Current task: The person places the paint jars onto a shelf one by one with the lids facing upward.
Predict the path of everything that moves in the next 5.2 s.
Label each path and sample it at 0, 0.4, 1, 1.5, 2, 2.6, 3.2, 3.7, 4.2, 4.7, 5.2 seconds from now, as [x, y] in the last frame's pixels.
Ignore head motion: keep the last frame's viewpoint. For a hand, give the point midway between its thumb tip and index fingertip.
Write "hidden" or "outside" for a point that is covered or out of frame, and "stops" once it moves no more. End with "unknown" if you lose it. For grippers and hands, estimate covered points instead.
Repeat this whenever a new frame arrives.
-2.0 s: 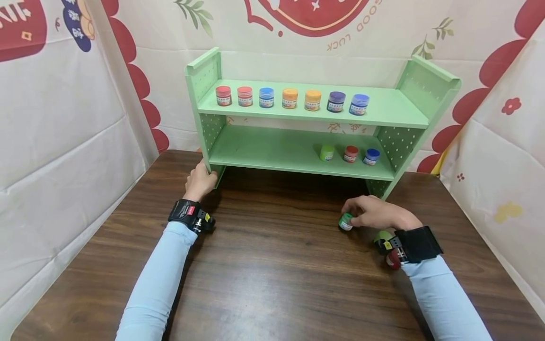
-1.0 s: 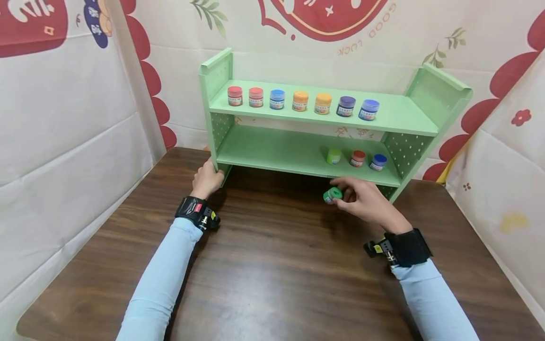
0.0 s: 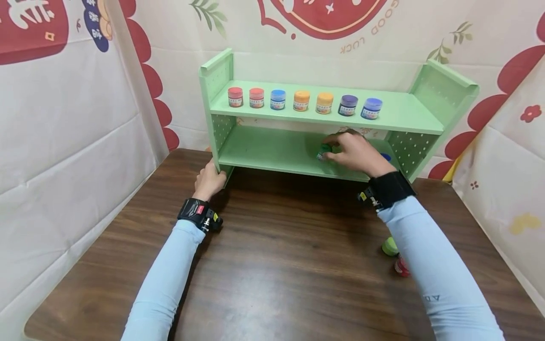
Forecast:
right hand: [331, 151] [326, 149] [325, 148] [358, 179] [379, 213] [378, 225] [373, 227] [369, 227] [367, 225] stops

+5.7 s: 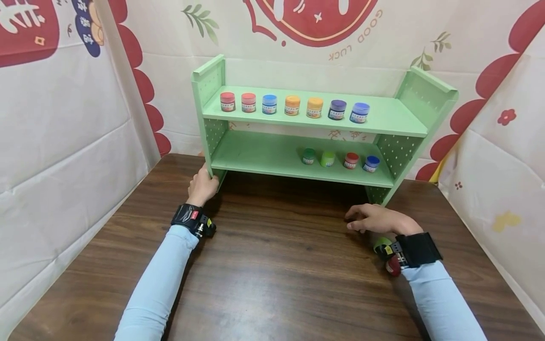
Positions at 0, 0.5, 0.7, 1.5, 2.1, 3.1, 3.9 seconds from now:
light green paint jar: [380, 243] [380, 243] [380, 243] [381, 241] [374, 234] [366, 224] [307, 169]
right hand: [355, 223] [361, 222] [369, 229] [386, 235] [381, 232] [373, 220] [316, 168]

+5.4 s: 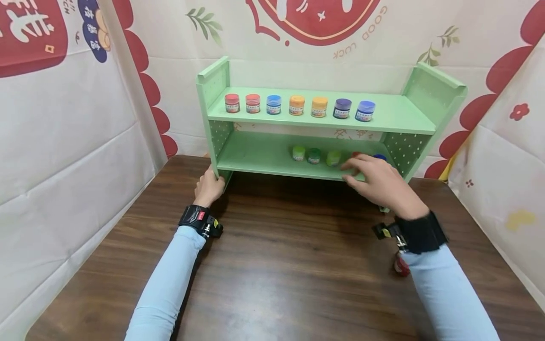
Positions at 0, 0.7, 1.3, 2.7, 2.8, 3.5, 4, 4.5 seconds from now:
brown paint jar: hidden [407, 252] [407, 252] [391, 229] [390, 229] [386, 221] [379, 214] [376, 215]
right hand: [352, 174] [416, 211] [422, 234] [400, 227] [399, 226] [396, 219] [390, 211] [386, 212]

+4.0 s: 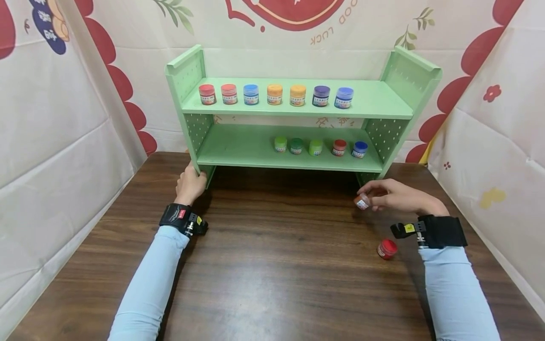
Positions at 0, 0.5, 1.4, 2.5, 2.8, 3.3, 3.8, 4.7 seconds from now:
brown paint jar: [362, 202] [359, 203] [360, 198] [360, 193] [350, 187] [294, 158] [266, 142] [265, 145]
right hand: [372, 198] [369, 200] [370, 196] [370, 191] [358, 184] [304, 155] [270, 145] [307, 151]

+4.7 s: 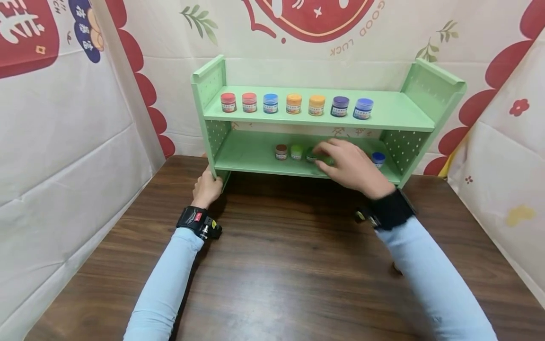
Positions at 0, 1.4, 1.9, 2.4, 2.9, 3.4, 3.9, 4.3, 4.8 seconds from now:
red paint jar: hidden [401, 260] [391, 250] [374, 232] [372, 230] [371, 229] stops
right hand: [324, 159] [399, 247] [397, 244] [380, 228] [378, 227] [380, 227] [379, 222] stops

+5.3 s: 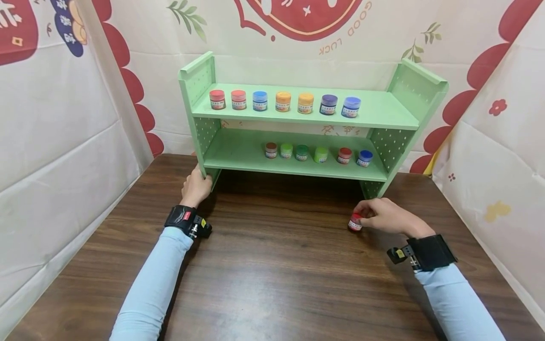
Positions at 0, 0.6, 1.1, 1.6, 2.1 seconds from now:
red paint jar: [356, 222] [346, 219] [316, 208] [275, 194] [253, 152]
right hand: [365, 219] [354, 217] [324, 205] [283, 190] [261, 151]

